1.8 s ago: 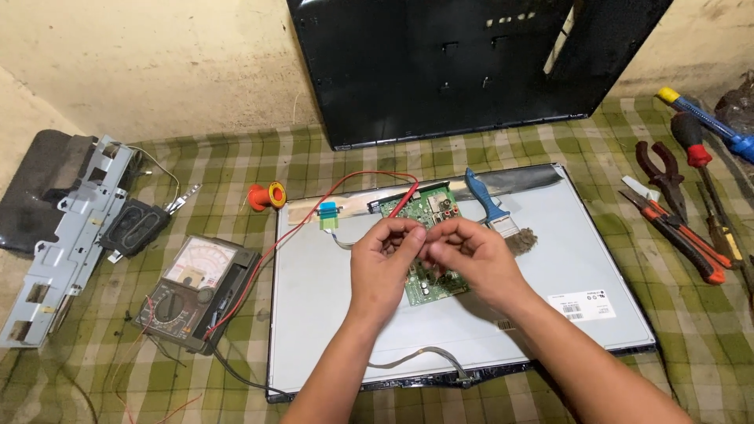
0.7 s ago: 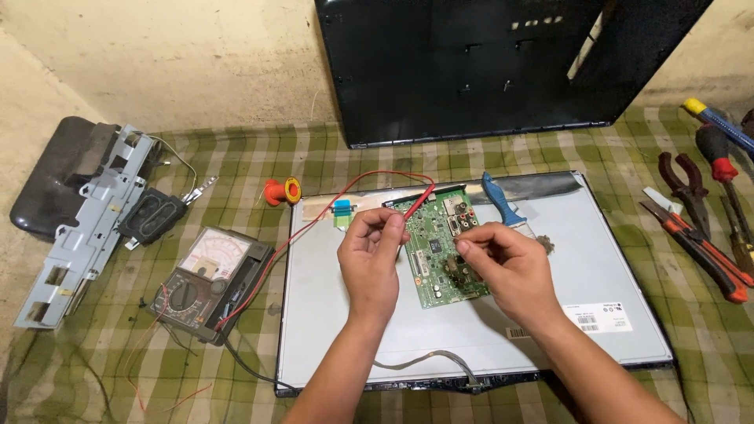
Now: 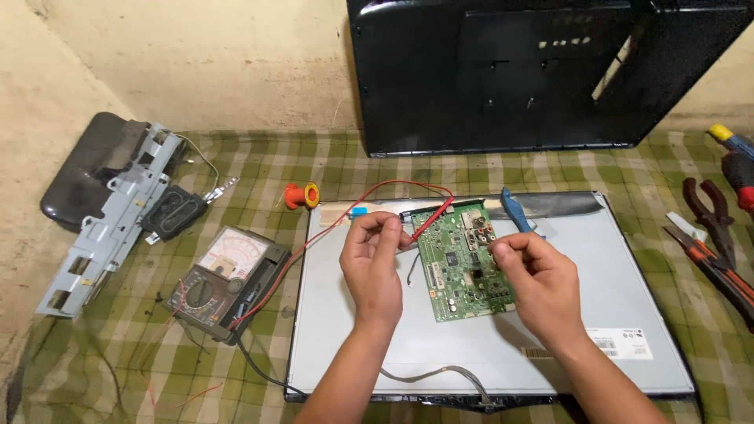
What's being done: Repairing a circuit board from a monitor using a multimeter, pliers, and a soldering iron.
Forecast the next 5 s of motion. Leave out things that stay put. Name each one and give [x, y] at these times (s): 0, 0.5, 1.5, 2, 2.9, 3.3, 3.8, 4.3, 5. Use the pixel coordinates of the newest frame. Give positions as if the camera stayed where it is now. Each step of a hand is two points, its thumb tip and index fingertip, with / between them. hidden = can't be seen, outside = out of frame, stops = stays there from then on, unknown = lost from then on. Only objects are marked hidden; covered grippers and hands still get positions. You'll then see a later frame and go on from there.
thin wire: [430, 228] [451, 240] [488, 274] [488, 260] [480, 259] [478, 257] [483, 259] [470, 254] [451, 260]
left hand: [394, 222]/[395, 220] [427, 236]/[431, 226] [489, 278]/[495, 277] [476, 266]/[486, 265] [473, 261]/[480, 263] [469, 259]/[476, 258] [474, 263]/[481, 262] [453, 249]/[462, 250] [434, 240]/[446, 244]

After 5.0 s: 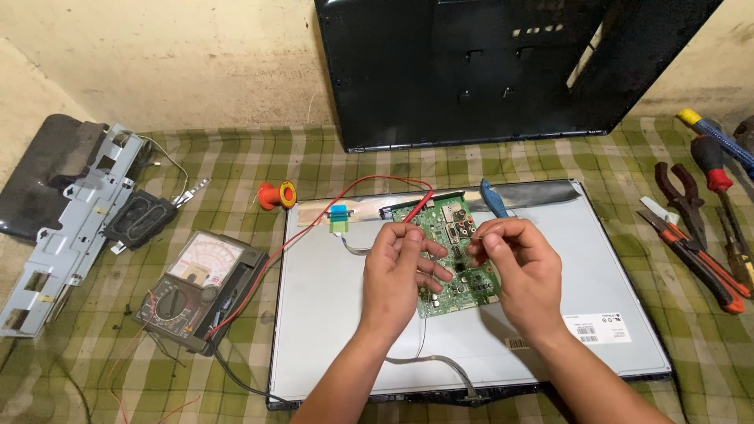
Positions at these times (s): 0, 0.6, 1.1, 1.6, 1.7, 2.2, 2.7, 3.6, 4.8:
thin wire: [429, 253] [423, 250] [458, 246] [448, 250] [457, 251] [472, 251] [469, 246] [404, 250] [449, 242]
left hand: [412, 233]/[423, 237] [418, 238]/[421, 238] [449, 243]/[460, 228] [434, 238]/[448, 247] [447, 253]/[459, 261] [457, 259]/[468, 262] [454, 259]/[460, 256] [390, 252]/[396, 245] [441, 247]/[446, 243]
right hand: [489, 236]/[485, 241] [467, 311]/[461, 262] [471, 248]/[458, 249] [513, 242]/[467, 227] [480, 244]/[464, 219] [495, 234]/[484, 233] [532, 210]/[522, 218] [498, 213]/[494, 224] [492, 221]/[487, 225]

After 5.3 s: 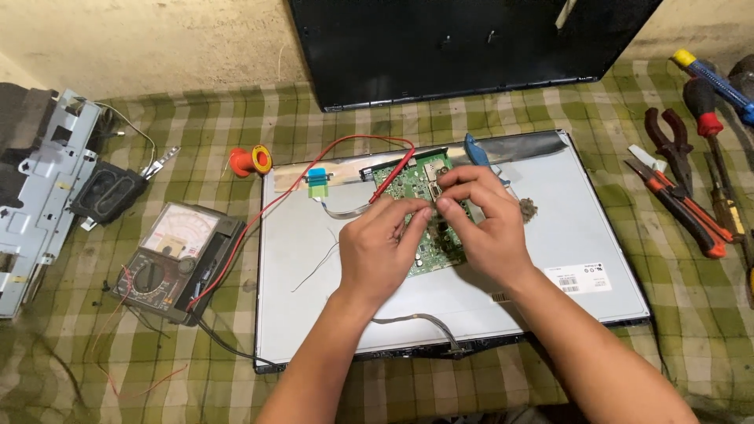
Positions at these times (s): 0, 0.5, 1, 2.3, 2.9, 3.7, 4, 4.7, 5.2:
thin wire: [432, 206] [427, 201] [419, 204] [423, 201] [426, 204] [332, 259] [325, 258] [422, 198] [421, 205]
left hand: [426, 209]/[429, 206] [418, 205]/[420, 202] [412, 207]/[414, 205] [415, 206]/[420, 205] [418, 207]/[421, 206] [412, 219]/[412, 217] [411, 218]/[411, 217] [409, 208]/[416, 206] [416, 211]/[424, 207]
right hand: [440, 199]/[439, 202] [453, 189]/[453, 194] [427, 206]/[421, 200] [430, 215]/[428, 201] [441, 203]/[436, 198] [432, 206]/[425, 210] [425, 206]/[427, 210] [450, 187]/[445, 189] [424, 211]/[424, 199]

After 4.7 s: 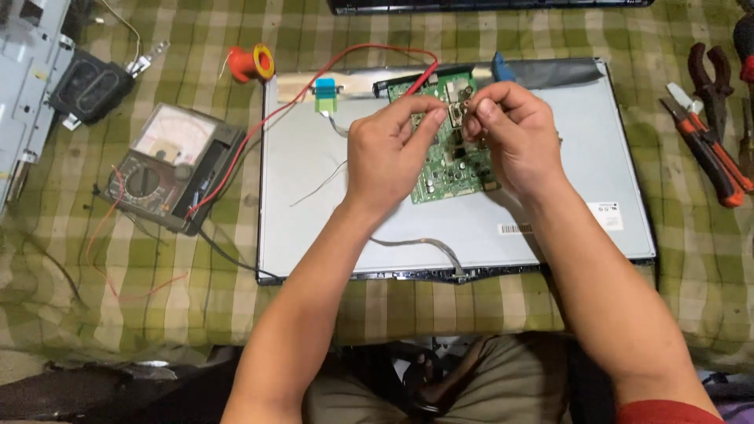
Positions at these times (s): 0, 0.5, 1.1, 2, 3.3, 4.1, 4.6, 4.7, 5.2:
orange solder spool: [251, 62] [251, 62] [251, 62] [251, 62] hidden [600, 155] [609, 154] stops
thin wire: [450, 108] [451, 114] [451, 123] [437, 124] hidden hidden hidden hidden [500, 208]
left hand: [437, 115]/[446, 112] [445, 120]/[454, 115] [439, 128]/[445, 122] [426, 122]/[432, 120] [380, 136]/[378, 144] [512, 150]/[508, 144] [615, 161]/[612, 159] [615, 166]/[607, 165] [597, 188]/[590, 191]
right hand: [481, 101]/[474, 104] [451, 122]/[453, 109] [466, 120]/[468, 123] [451, 124]/[447, 116] [237, 50]/[242, 50] [616, 173]/[619, 161] outside outside outside

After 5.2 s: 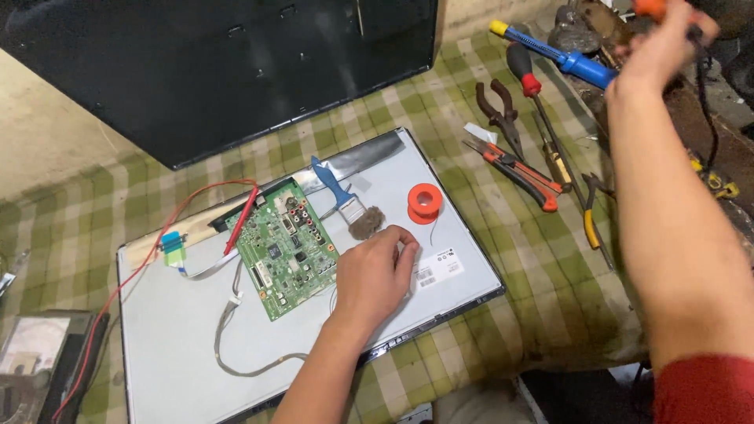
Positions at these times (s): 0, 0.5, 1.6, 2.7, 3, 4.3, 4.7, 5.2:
orange-handled soldering iron: [652, 7] [590, 213] [556, 273] [554, 273] [551, 272] stops
right hand: [670, 4]/[681, 19] [624, 233]/[612, 214] [576, 279]/[561, 266] [572, 278]/[557, 265] [570, 279]/[555, 266] [564, 278]/[551, 264] stops

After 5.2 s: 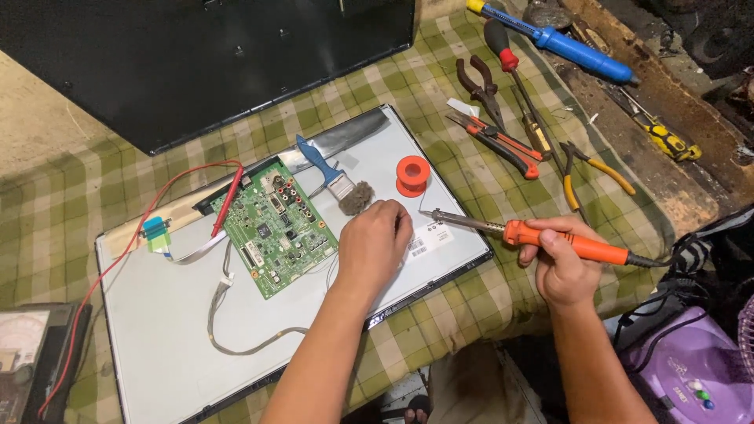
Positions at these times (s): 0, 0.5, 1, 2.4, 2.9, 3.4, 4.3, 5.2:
orange-handled soldering iron: [529, 234] [529, 234] [529, 232] [714, 193] [519, 191] [395, 272] [392, 264] [394, 259]
thin wire: [330, 270] [331, 270] [331, 270] hidden hidden [184, 369] stops
left hand: [402, 219]/[401, 225] [403, 219]/[402, 224] [402, 218]/[401, 225] [144, 258]/[142, 262] [251, 270]/[255, 268] [257, 281]/[260, 277] [256, 289]/[259, 291] [255, 290]/[257, 291]
right hand: [545, 233]/[533, 222] [544, 233]/[532, 222] [545, 234]/[535, 222] [727, 206]/[735, 188] [552, 212]/[537, 179] [403, 284]/[398, 258] [401, 274]/[398, 246] [407, 267]/[401, 246]

